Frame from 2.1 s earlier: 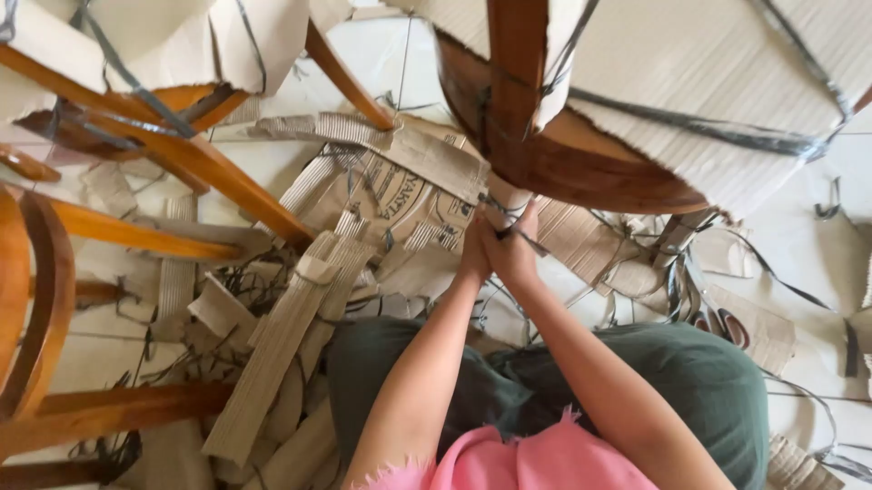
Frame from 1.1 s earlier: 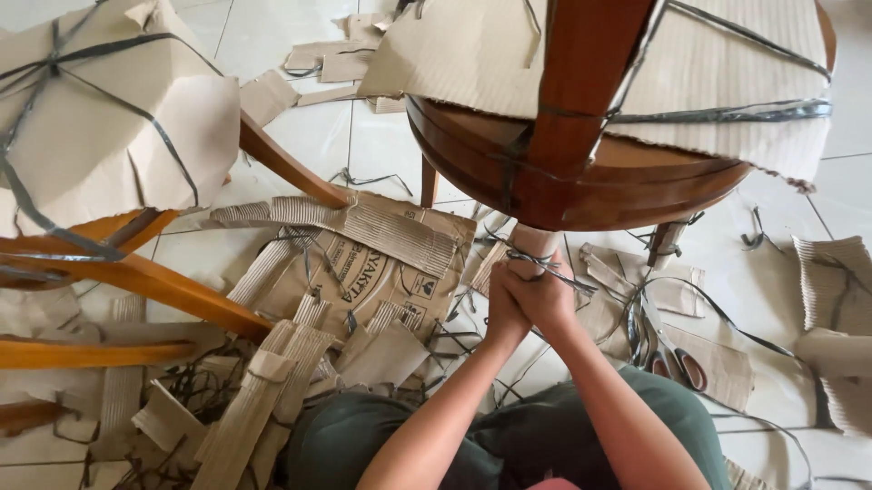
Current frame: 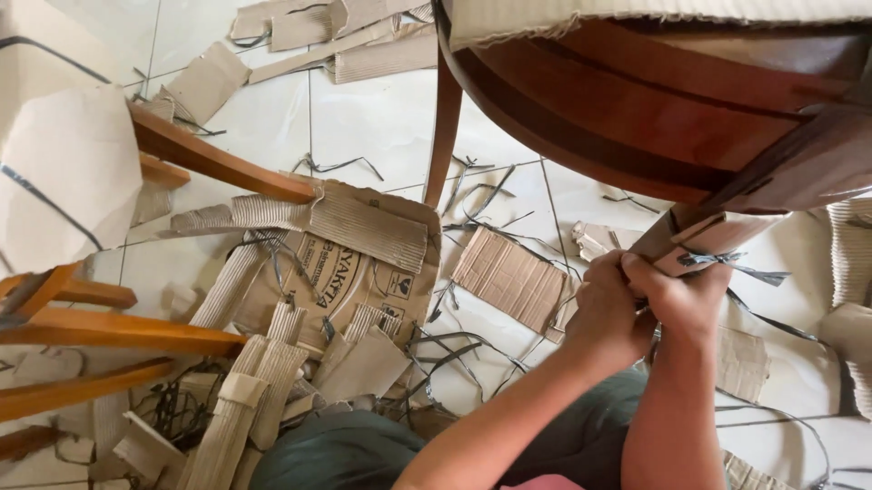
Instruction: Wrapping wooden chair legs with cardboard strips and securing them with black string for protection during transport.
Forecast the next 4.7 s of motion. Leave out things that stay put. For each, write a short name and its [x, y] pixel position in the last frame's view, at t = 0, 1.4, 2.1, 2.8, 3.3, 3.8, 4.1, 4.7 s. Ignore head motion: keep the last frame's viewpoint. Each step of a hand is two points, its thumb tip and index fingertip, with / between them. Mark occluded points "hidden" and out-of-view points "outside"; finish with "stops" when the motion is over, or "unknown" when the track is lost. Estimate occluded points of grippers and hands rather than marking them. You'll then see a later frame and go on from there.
dark wooden chair: [681, 88] [627, 128] [635, 170] [664, 198] stops
cardboard strip: [365, 367] [365, 367] [365, 367] [365, 367] [365, 367] [375, 371] [420, 337] [401, 305]
left hand: [650, 310]/[622, 258] [521, 244]/[493, 218] [534, 281]/[500, 248] [464, 441]/[470, 413] [443, 478]/[438, 462] [365, 430]/[343, 375] [386, 376]/[364, 345] [348, 344]/[349, 330]
right hand: [642, 262]/[665, 231] [769, 258]/[845, 252] [802, 266]/[863, 257] [529, 411]/[527, 390] [438, 398]/[437, 388] [417, 357]/[424, 347] [447, 367]/[466, 343] [451, 396]/[442, 374]

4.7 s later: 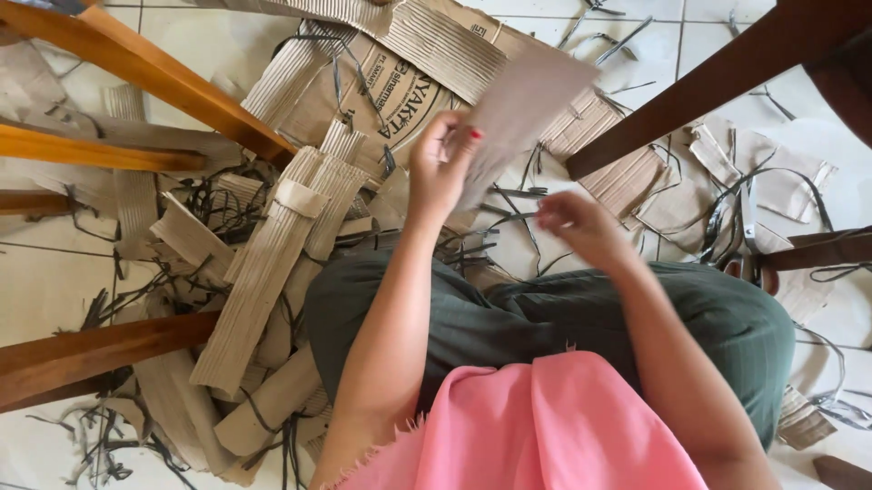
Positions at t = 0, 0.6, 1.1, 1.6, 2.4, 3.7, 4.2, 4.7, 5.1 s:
cardboard strip: [515, 120] [459, 99] [608, 189] [633, 137] [683, 90] [786, 150] [745, 163] [739, 169] [739, 169]
black string piece: hidden hidden hidden hidden hidden [536, 202] [536, 202] [536, 202] [588, 206]
left hand: [485, 128]/[480, 118] [439, 113]/[429, 100] [578, 168]/[586, 142] [587, 180]/[589, 128] [594, 170]/[610, 116] [723, 200]/[710, 151] [603, 193]/[602, 159] [506, 229]/[514, 204] [562, 243]/[556, 234]
right hand: [550, 225]/[543, 203] [537, 216]/[540, 206] [596, 181]/[607, 173] [582, 189]/[602, 172] [617, 161]/[626, 168] [666, 190]/[708, 175] [639, 226]/[684, 227] [568, 209]/[577, 182] [606, 218]/[609, 213]

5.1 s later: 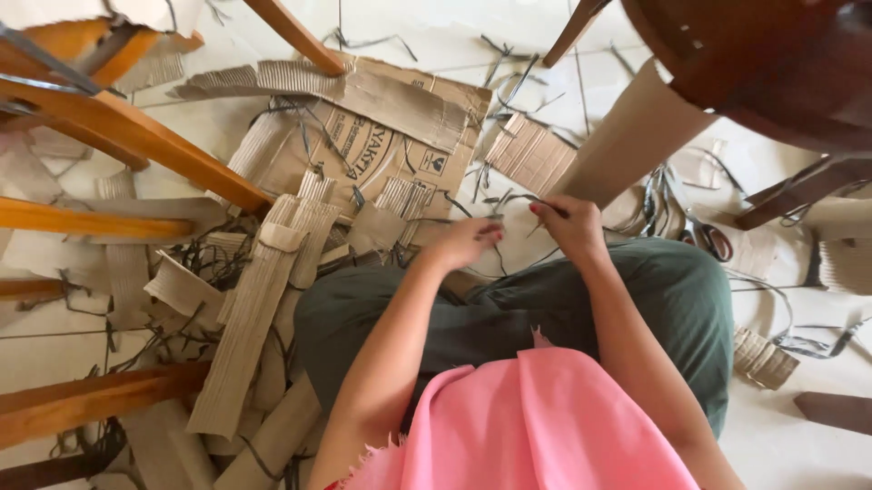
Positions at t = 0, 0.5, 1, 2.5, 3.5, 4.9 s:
black string piece: [518, 201] [525, 291] [552, 440] [610, 203] [664, 174] [652, 134]
left hand: [501, 234]/[497, 231] [508, 272]/[518, 268] [538, 384]/[537, 370] [617, 202]/[612, 199] [574, 170]/[572, 159] [595, 120]/[594, 119]
right hand: [536, 210]/[538, 206] [567, 312]/[557, 300] [595, 483]/[584, 453] [606, 205]/[610, 189] [742, 200]/[748, 189] [655, 159]/[665, 154]

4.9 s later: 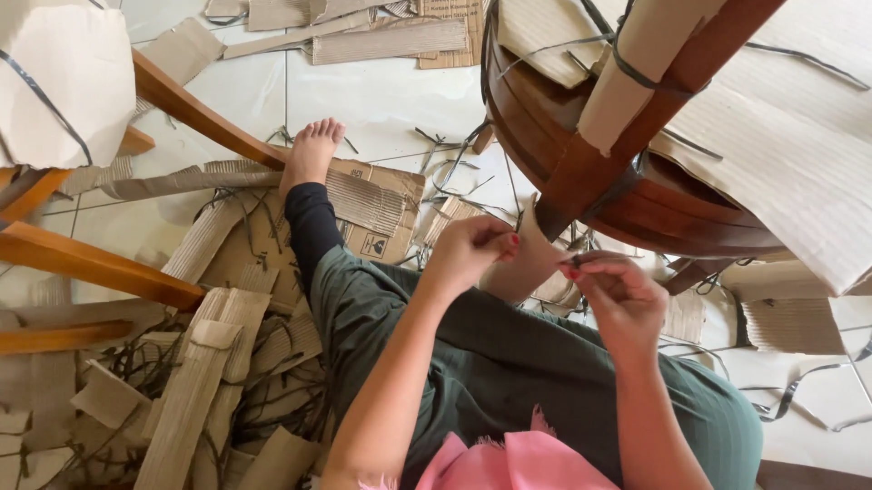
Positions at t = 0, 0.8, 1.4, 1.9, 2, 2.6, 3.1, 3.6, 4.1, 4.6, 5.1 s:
black string piece: [565, 259] [577, 247] [548, 240] [548, 237] [555, 231] [564, 235] [556, 242] [557, 233] [565, 226] stops
left hand: [517, 241]/[517, 239] [562, 249]/[567, 252] [564, 247]/[568, 245] [567, 241]/[565, 239] [566, 231]/[567, 228] [563, 247]/[581, 261] [547, 252]/[544, 250] [538, 220]/[545, 228] [526, 210]/[531, 212] [570, 236]/[569, 235] [555, 233]/[558, 233]
right hand: [575, 275]/[582, 272] [582, 256]/[575, 255] [586, 245]/[566, 237] [591, 250]/[572, 252] [594, 252]/[571, 251] [591, 257]/[576, 250] [582, 252]/[576, 255] [587, 258]/[577, 271] [596, 245]/[579, 243] [586, 239]/[576, 241] [586, 238]/[579, 240]

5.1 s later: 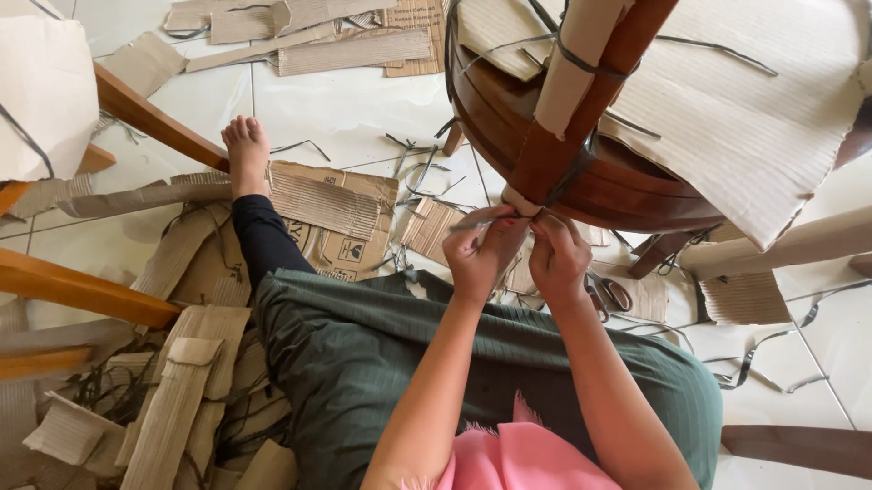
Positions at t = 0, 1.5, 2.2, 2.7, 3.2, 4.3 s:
left hand: [511, 217]/[513, 217] [523, 221]/[527, 219] [522, 207]/[516, 215] [502, 231]/[525, 204] [512, 241]/[523, 205] [492, 205]/[480, 201]
right hand: [539, 221]/[533, 223] [523, 220]/[524, 220] [526, 225]/[534, 221] [526, 225]/[528, 221] [535, 222]/[529, 219] [553, 241]/[549, 239]

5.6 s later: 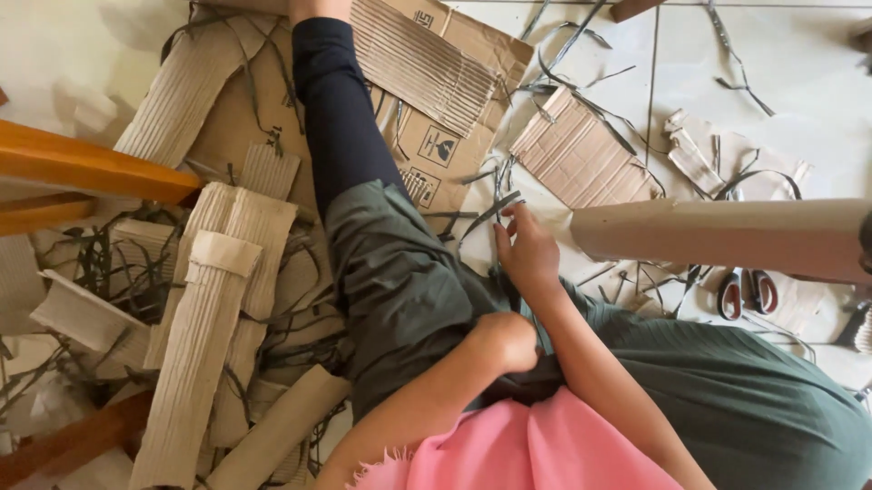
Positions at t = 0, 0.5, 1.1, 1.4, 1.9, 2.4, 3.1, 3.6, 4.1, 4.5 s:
black string piece: [490, 214] [503, 235] [569, 300] [643, 325] [672, 313] [668, 303] [696, 211] [677, 248] [649, 271] [656, 291]
left hand: [532, 350]/[517, 344] [555, 315]/[532, 280] [587, 288]/[610, 298] [669, 293]/[689, 298] [652, 266]/[648, 272] [556, 302]/[519, 266] [630, 158]/[647, 155] [602, 213]/[615, 219] [655, 275]/[661, 270] [667, 280]/[675, 289]
right hand: [499, 229]/[506, 214] [523, 233]/[524, 227] [638, 392]/[637, 398] [638, 351]/[642, 337] [695, 343]/[694, 334] [790, 334]/[792, 322] [689, 227]/[697, 211] [666, 251]/[666, 248] [640, 275]/[640, 273] [654, 301]/[658, 304]

